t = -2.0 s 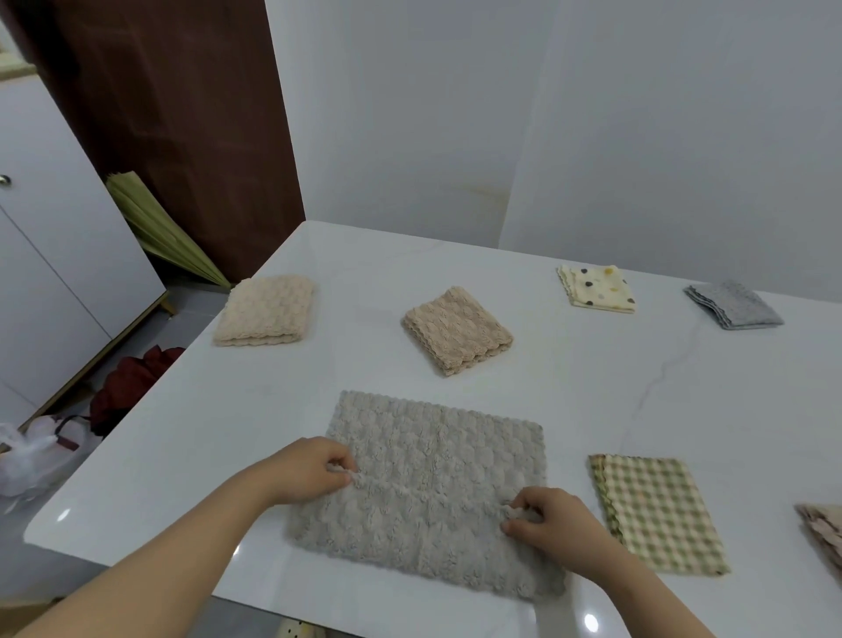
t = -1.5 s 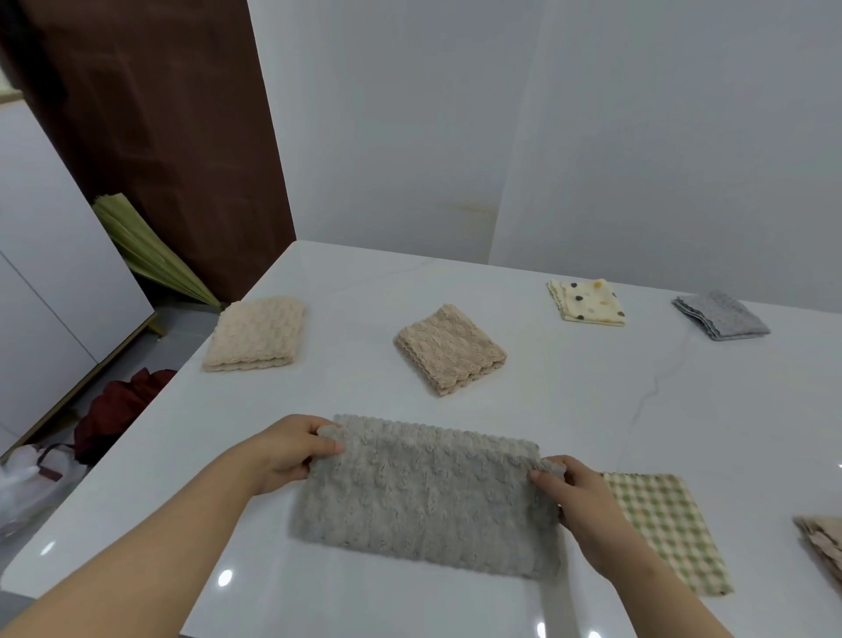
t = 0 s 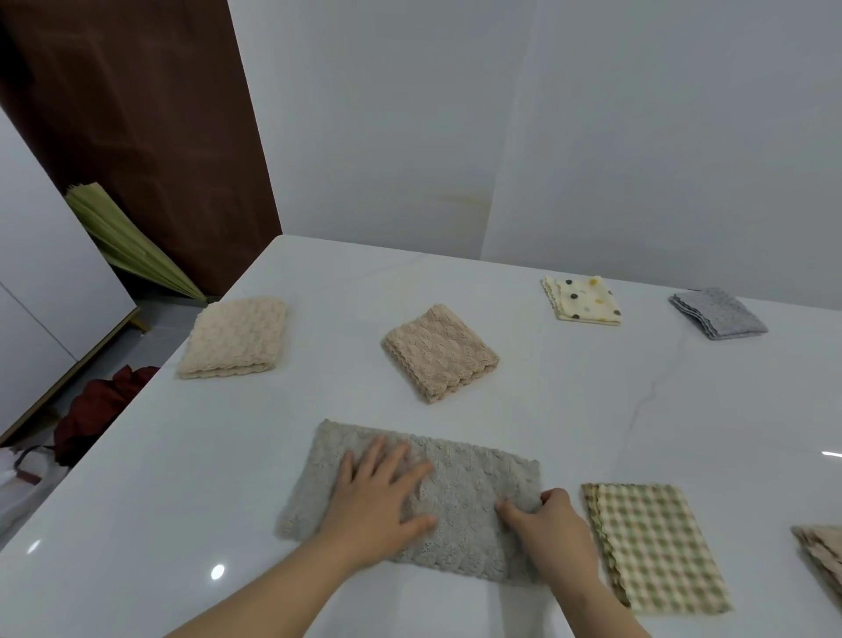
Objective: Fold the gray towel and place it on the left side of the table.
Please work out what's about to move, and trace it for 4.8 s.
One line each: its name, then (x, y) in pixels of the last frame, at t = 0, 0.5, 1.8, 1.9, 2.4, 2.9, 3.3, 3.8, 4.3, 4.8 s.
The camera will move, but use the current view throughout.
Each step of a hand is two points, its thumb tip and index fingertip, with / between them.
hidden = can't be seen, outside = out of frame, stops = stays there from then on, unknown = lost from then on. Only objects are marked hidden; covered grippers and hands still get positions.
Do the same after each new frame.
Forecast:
gray textured towel: (418, 500) (436, 504) (392, 498) (385, 497) (386, 494) (394, 495) (404, 499) (407, 507) stops
beige textured towel: (439, 351) (439, 351) (439, 351) (439, 351) (439, 351) (439, 351) (439, 351) (439, 351) (440, 338) (431, 283)
left hand: (449, 515)/(436, 449) (471, 529)/(454, 466) (344, 458)/(370, 473) (338, 451)/(374, 475) (337, 478)/(336, 466) (347, 492)/(342, 481) (373, 526)/(383, 461) (396, 429)/(400, 413) (430, 354)/(414, 330) (413, 296)/(411, 271)
right hand: (498, 495)/(535, 503) (541, 506)/(554, 519) (374, 479)/(371, 457) (365, 484)/(366, 468) (405, 493)/(393, 481) (393, 545)/(390, 523) (394, 556)/(406, 543) (457, 459)/(452, 432) (465, 359)/(485, 338) (449, 309)/(462, 292)

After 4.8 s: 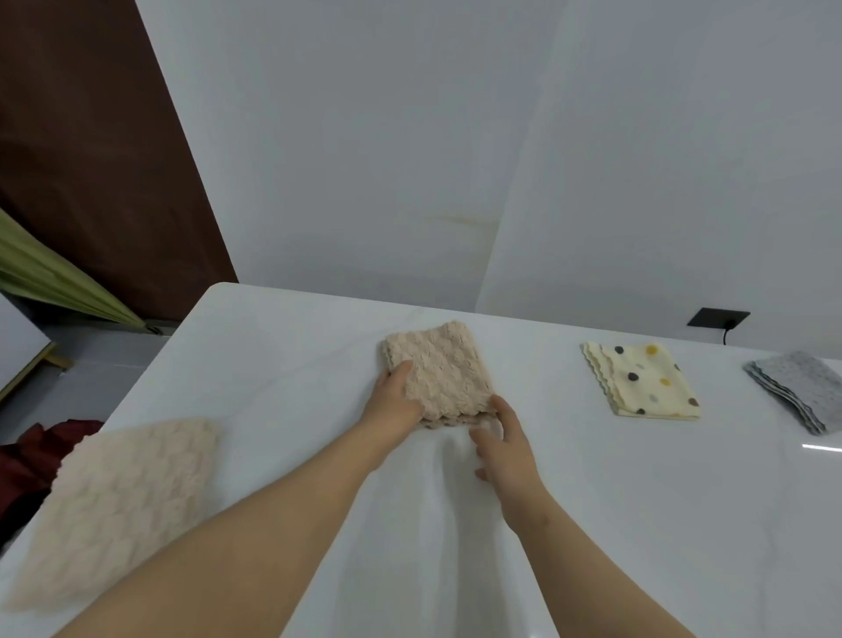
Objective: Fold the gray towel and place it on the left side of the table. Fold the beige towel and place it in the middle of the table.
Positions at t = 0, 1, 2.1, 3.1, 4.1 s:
left hand: (416, 399)/(409, 353) outside outside outside outside
right hand: (472, 427)/(486, 389) outside outside outside outside

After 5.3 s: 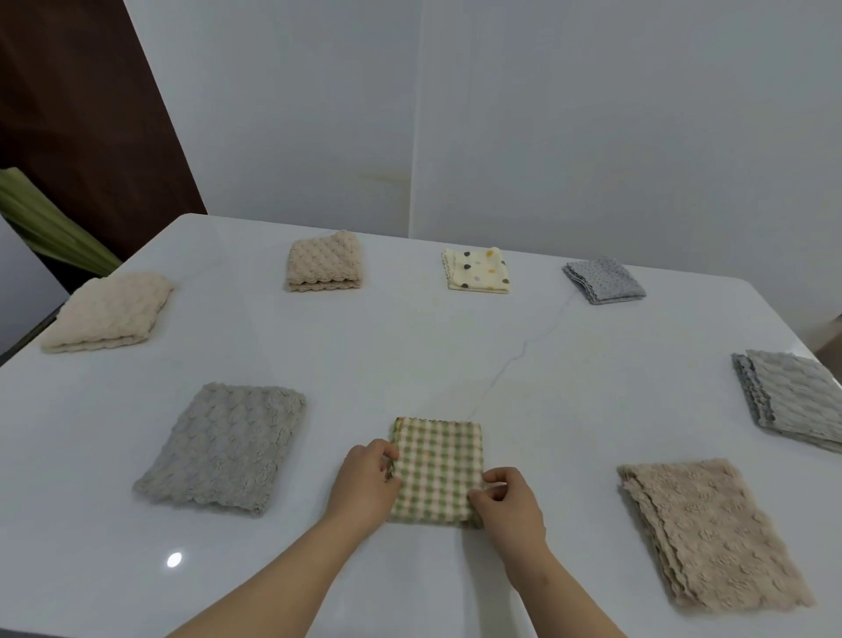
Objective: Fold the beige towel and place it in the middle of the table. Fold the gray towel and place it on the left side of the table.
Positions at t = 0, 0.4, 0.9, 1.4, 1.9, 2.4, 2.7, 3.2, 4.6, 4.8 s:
beige textured towel: (713, 533) (713, 533) (682, 532) (670, 526) (637, 491) (634, 494) (644, 492) (639, 496) stops
left hand: (394, 469)/(400, 450) (465, 439)/(473, 430) (627, 473)/(622, 457) (676, 531)/(659, 508) (628, 485)/(628, 470) (632, 501)/(620, 471) (667, 517)/(622, 469) (638, 519)/(619, 475) (835, 518)/(825, 494) outside
right hand: (473, 491)/(479, 478) (533, 462)/(527, 456) (710, 484)/(696, 467) (765, 536)/(758, 502) (717, 506)/(709, 468) (705, 513)/(701, 481) (711, 539)/(693, 476) (700, 545)/(684, 482) outside outside

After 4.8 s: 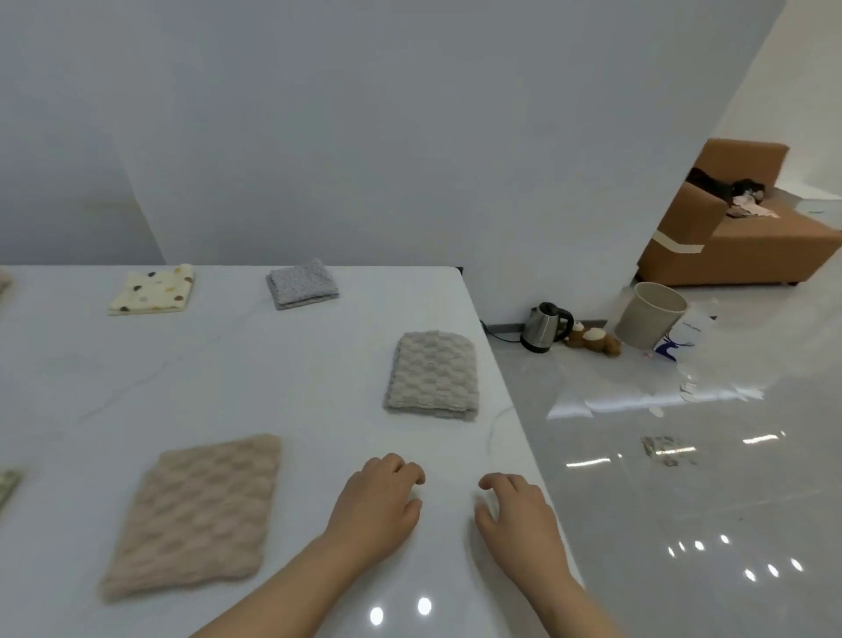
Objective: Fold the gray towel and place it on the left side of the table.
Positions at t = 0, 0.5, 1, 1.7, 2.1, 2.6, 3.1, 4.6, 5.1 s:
gray textured towel: (434, 375) (434, 375) (444, 371) (434, 376) (429, 382) (426, 366) (408, 366) (401, 363) (401, 363)
left hand: (419, 478)/(428, 455) (438, 408)/(425, 388) (430, 387)/(393, 371) (413, 390)/(398, 391) (404, 385)/(380, 397) (395, 377)/(399, 384) (403, 387)/(389, 374) (385, 328)/(361, 324) (379, 282)/(359, 279)
right hand: (480, 488)/(477, 462) (506, 440)/(494, 424) (474, 385)/(468, 365) (455, 352)/(448, 338) (428, 352)/(418, 337) (416, 334)/(416, 338) (404, 333)/(382, 328) (396, 308)/(374, 303) (386, 267)/(367, 266)

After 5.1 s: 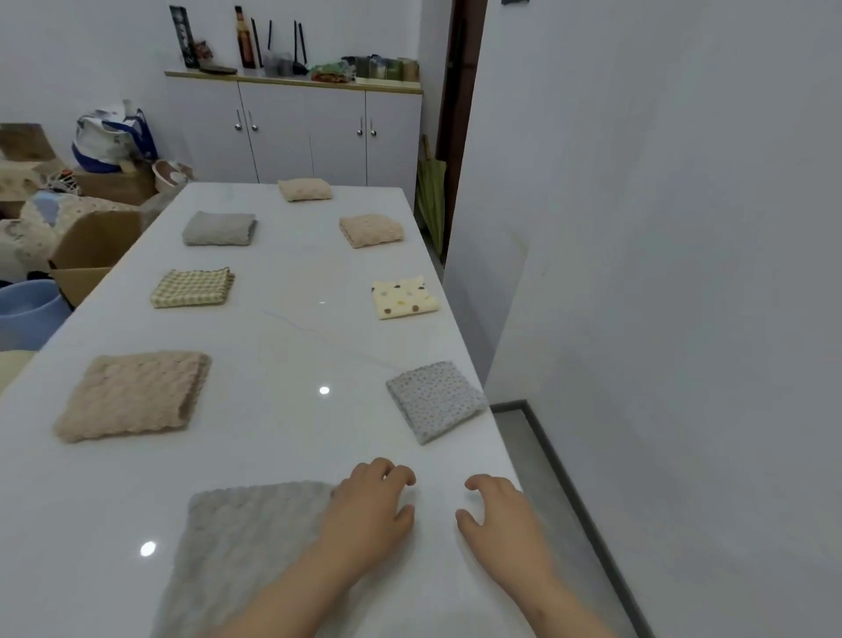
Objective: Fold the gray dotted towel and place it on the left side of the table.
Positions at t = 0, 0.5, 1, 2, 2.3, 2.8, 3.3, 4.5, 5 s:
gray dotted towel: (437, 399) (437, 399) (436, 397) (387, 376) (386, 377) (390, 378) (401, 382) stops
left hand: (409, 487)/(415, 456) (459, 506)/(460, 507) (423, 417)/(398, 417) (385, 396)/(344, 396) (367, 381)/(322, 389) (374, 393)/(357, 401) (405, 402)/(387, 396) (406, 393)/(370, 400) (414, 396)/(379, 406)
right hand: (460, 497)/(461, 465) (504, 467)/(490, 444) (481, 407)/(462, 385) (422, 368)/(399, 361) (411, 348)/(394, 359) (400, 339)/(378, 338) (395, 353)/(375, 352) (398, 366)/(360, 357) (408, 363)/(371, 360)

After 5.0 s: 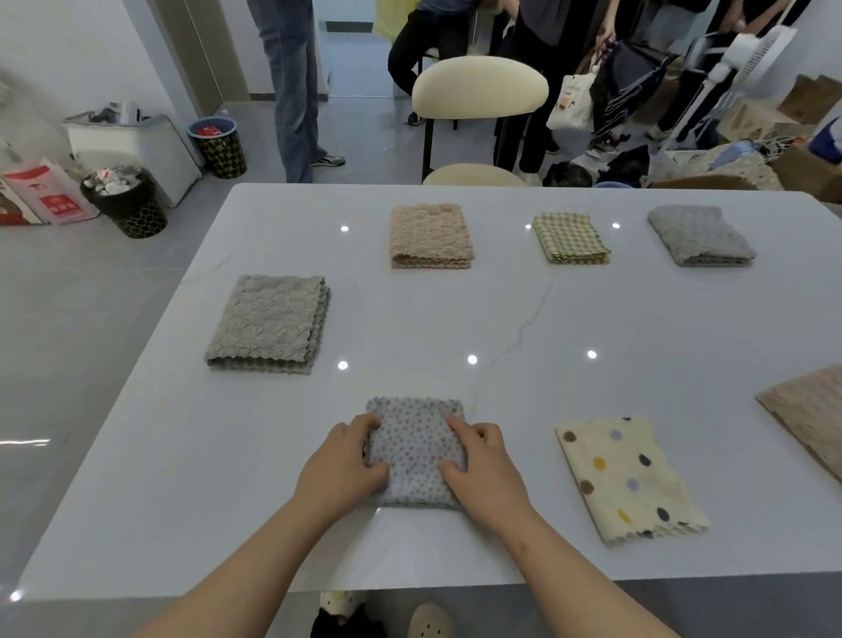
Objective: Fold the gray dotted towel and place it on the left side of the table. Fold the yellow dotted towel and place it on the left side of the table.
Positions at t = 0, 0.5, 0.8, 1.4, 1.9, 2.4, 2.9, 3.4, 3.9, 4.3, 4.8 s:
yellow polka-dot towel: (629, 476) (629, 476) (629, 476) (615, 480) (617, 469) (619, 497) (608, 483) (606, 465) (613, 456) (614, 455) (616, 447)
left hand: (386, 456)/(380, 412) (419, 435)/(422, 406) (478, 433)/(487, 418) (588, 444)/(567, 410) (594, 461)/(590, 463) (607, 439)/(620, 437) (608, 462)/(591, 446) (588, 426)/(586, 418) (575, 430)/(576, 404) (570, 425)/(587, 416) (600, 442)/(593, 423)
right hand: (438, 450)/(446, 400) (459, 440)/(467, 408) (544, 430)/(535, 414) (627, 436)/(613, 398) (638, 429)/(635, 430) (637, 438)/(612, 392) (638, 435)/(643, 441) (642, 434)/(651, 436) (644, 419)/(654, 430) (649, 426)/(663, 436) (658, 418)/(664, 428)

